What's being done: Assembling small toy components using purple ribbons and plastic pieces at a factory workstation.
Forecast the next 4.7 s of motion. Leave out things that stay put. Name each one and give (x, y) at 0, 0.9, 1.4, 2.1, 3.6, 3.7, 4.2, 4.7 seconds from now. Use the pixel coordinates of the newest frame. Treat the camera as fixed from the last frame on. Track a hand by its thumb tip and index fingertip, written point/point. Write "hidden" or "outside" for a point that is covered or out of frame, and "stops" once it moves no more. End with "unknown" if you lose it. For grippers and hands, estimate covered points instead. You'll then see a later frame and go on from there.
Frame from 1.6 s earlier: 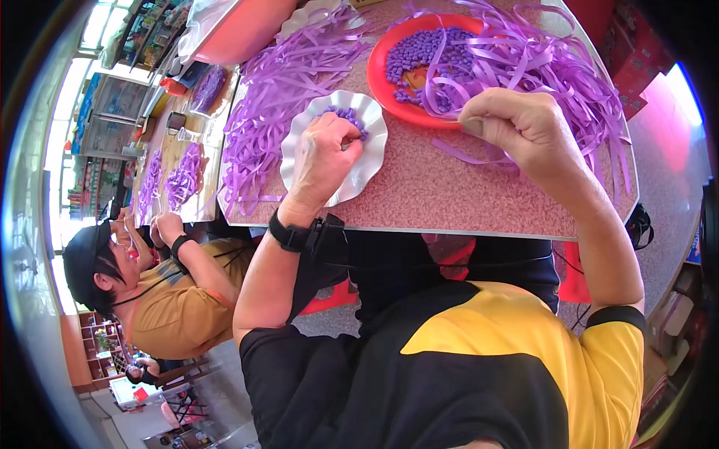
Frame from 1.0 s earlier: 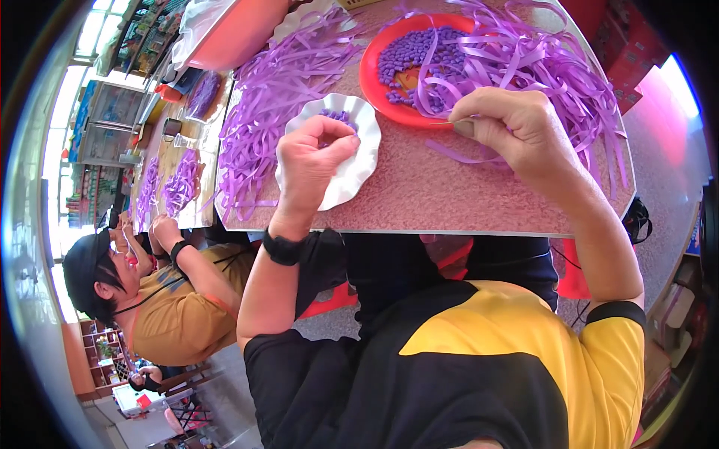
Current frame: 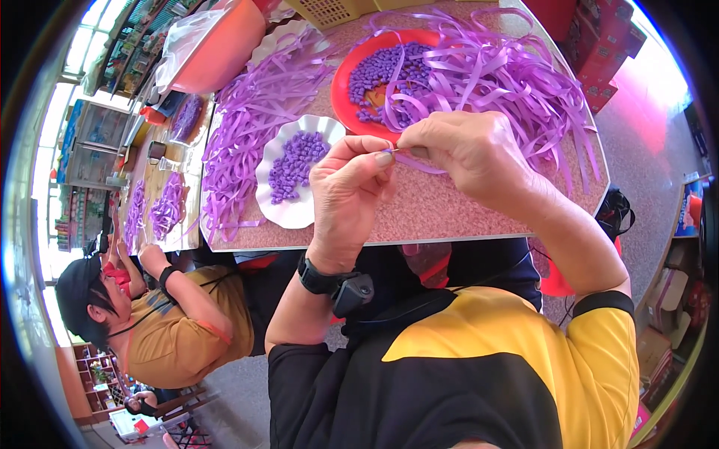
thin metal needle: (397, 149) (401, 113) (419, 109) (413, 108) (397, 152) (397, 152) (401, 156) (393, 155)
purple satin ribbon: (420, 165) (420, 165) (442, 176) (426, 168) (430, 199) (430, 199) (430, 198) (419, 178)
small purple bead: (390, 150) hidden hidden hidden hidden hidden hidden (405, 148)
left hand: (382, 155)/(382, 145) (412, 146)/(408, 131) (439, 166)/(436, 161) (413, 193)/(414, 196) (380, 160)/(391, 156) (380, 161)/(391, 157) (385, 165)/(393, 158) (375, 163)/(378, 162)
right hand: (429, 145)/(412, 139) (430, 127)/(415, 116) (438, 111)/(425, 104) (424, 111)/(420, 108) (432, 147)/(411, 139) (432, 148)/(411, 139) (434, 153)/(418, 142) (438, 138)/(429, 126)

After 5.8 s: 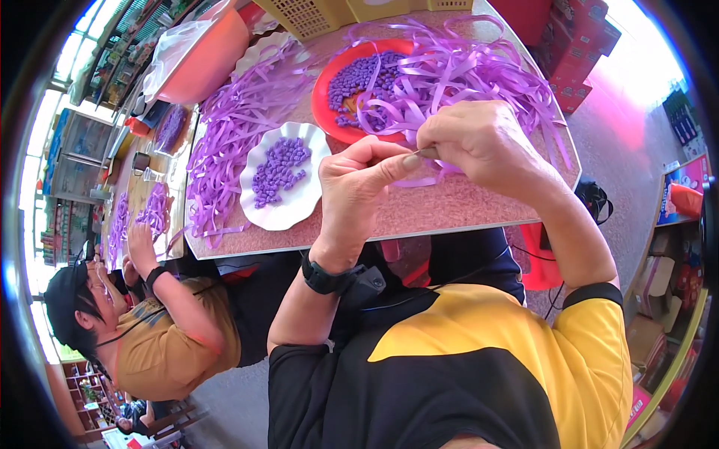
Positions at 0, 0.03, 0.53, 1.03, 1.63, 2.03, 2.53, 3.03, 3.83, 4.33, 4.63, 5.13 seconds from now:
thin metal needle: (418, 152) (420, 152) hidden hidden (457, 105) (451, 125) (410, 81) (390, 93) (384, 105) (388, 103) (389, 105) (387, 111)
purple satin ribbon: (422, 180) (423, 179) (414, 125) (364, 28) hidden hidden hidden hidden hidden hidden hidden hidden
small purple bead: hidden hidden hidden hidden hidden hidden hidden hidden (359, 97) (377, 98) (380, 98) (374, 108)
left hand: (412, 156)/(412, 156) (414, 157)/(412, 157) (363, 129)/(361, 134) outside/(301, 4) (347, 86)/(349, 81) (354, 91)/(355, 89) (339, 77)/(342, 76) (350, 118)/(352, 113) (346, 99)/(361, 100) (365, 103)/(374, 98) (367, 98)/(373, 93) (370, 111)/(373, 100)
right hand: (438, 149)/(434, 142) (440, 150)/(436, 142) (528, 121)/(522, 119) (468, 136)/(459, 131) (480, 111)/(476, 102) (473, 130)/(467, 121) (446, 94)/(427, 88) (418, 102)/(404, 99) (408, 112)/(397, 108) (407, 110)/(399, 111) (407, 110)/(399, 109) (407, 117)/(398, 113)

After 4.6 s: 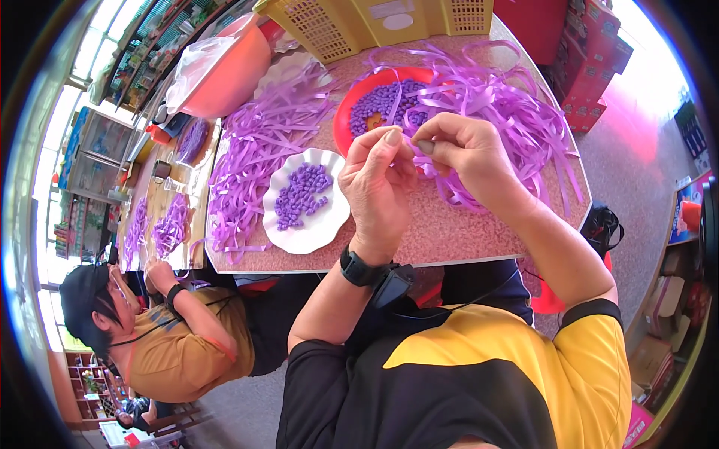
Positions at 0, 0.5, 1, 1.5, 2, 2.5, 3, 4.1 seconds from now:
thin metal needle: (409, 140) (406, 147) (408, 161) (409, 151) (403, 161) (388, 166) (393, 167) (433, 90)
small purple bead: (400, 135) (395, 145) (405, 163) hidden hidden hidden hidden hidden
small purple bead: hidden hidden hidden (323, 199) (345, 186) (375, 170) (383, 170) hidden
left hand: (389, 136)/(393, 129) (391, 148)/(393, 137) (399, 166)/(400, 153) (321, 204)/(319, 198) (327, 196)/(326, 191) (358, 174)/(372, 164) (369, 173)/(379, 163) (452, 155)/(446, 163)
right hand: (426, 146)/(418, 144) (425, 152)/(417, 149) (420, 164)/(409, 155) (425, 155)/(424, 155) (420, 167)/(418, 165) (415, 168)/(405, 160) (421, 168)/(408, 162) (461, 97)/(445, 88)

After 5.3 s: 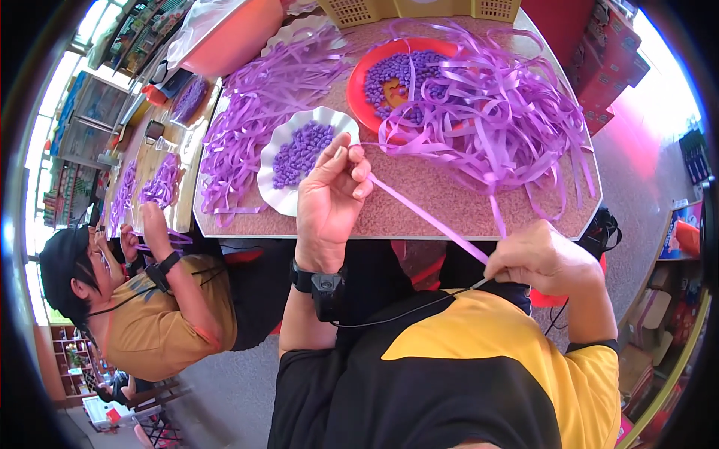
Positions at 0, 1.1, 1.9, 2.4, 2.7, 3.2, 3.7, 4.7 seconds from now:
thin metal needle: (477, 284) (554, 217) (430, 164) (427, 162) (425, 166) (431, 176) (440, 178) (438, 184)
purple satin ribbon: (427, 217) (373, 174) (449, 203) stops
left hand: (333, 152)/(345, 134) (212, 164)/(210, 149) (404, 166)/(413, 159) (405, 169)/(415, 164) (404, 173)/(417, 169) (408, 182)/(417, 179) (414, 185)/(422, 182) (419, 197)/(423, 191)
right hand: (502, 275)/(497, 270) (568, 212)/(567, 208) (472, 161)/(454, 152) (462, 161)/(447, 150) (460, 166)/(449, 153) (467, 181)/(453, 166) (475, 177)/(465, 165) (473, 192)/(460, 176)

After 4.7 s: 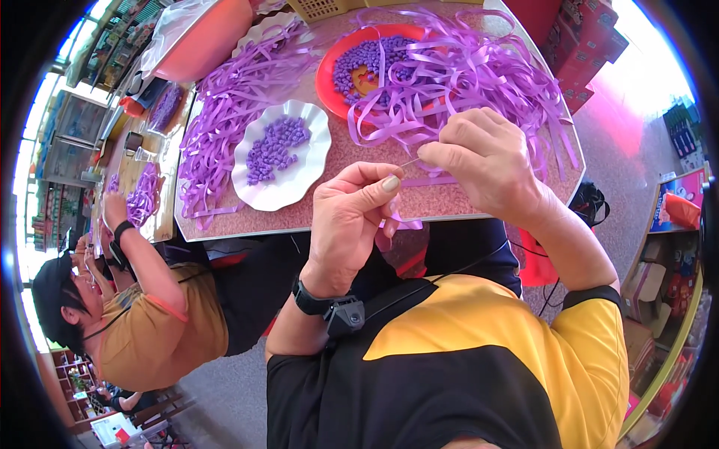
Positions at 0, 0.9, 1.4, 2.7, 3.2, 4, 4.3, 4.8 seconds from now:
thin metal needle: (410, 163) (412, 172) (418, 170) (434, 175) (457, 216) (631, 92) (655, 70) (639, 79)
purple satin ribbon: (427, 182) (422, 182) (425, 182) (449, 184) (466, 221) (470, 201) (538, 114) outside
small purple bead: hidden (449, 152) (450, 153) hidden hidden hidden hidden outside
small purple bead: hidden hidden hidden (440, 173) (460, 216) hidden hidden outside
left hand: (391, 178)/(396, 172) (398, 182)/(400, 168) (402, 181)/(403, 172) (431, 188)/(429, 170) (451, 236)/(449, 201) (408, 217)/(408, 213) (385, 198)/(392, 197) (266, 21)/(290, 33)
right hand: (447, 168)/(432, 152) (454, 178)/(439, 157) (456, 179)/(442, 158) (469, 164)/(457, 160) (493, 211)/(486, 206) (559, 179)/(547, 168) (660, 89)/(654, 72) (624, 86)/(614, 74)

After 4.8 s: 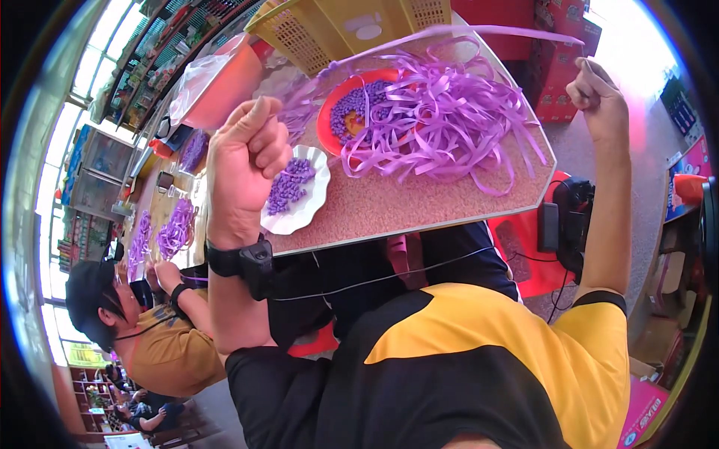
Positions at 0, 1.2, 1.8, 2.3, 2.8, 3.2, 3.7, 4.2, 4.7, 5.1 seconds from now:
thin metal needle: (585, 57) hidden hidden hidden (389, 92) (375, 114) (388, 103) (383, 111) (379, 108) (368, 121)
purple satin ribbon: (433, 31) (315, 67) (295, 69) (321, 121) hidden hidden hidden hidden hidden hidden
small purple bead: (334, 64) (253, 37) (209, 79) hidden hidden hidden hidden hidden hidden hidden
small purple bead: (324, 72) (249, 30) (205, 75) hidden hidden hidden hidden hidden hidden hidden
left hand: (260, 102)/(277, 106) outside (185, 31)/(185, 44) (194, 87)/(189, 94) (311, 115)/(319, 109) (334, 125)/(336, 122) (342, 132)/(344, 121) (348, 138)/(348, 128) (352, 118)/(354, 120) (351, 118)/(362, 116)
right hand: (573, 71)/(561, 63) (385, 87)/(375, 76) (428, 99)/(439, 113) (530, 88)/(536, 104) (414, 86)/(402, 80) (397, 114)/(388, 110) (409, 104)/(401, 101) (408, 111)/(398, 106) (404, 107)/(394, 104) (399, 121)/(384, 117)

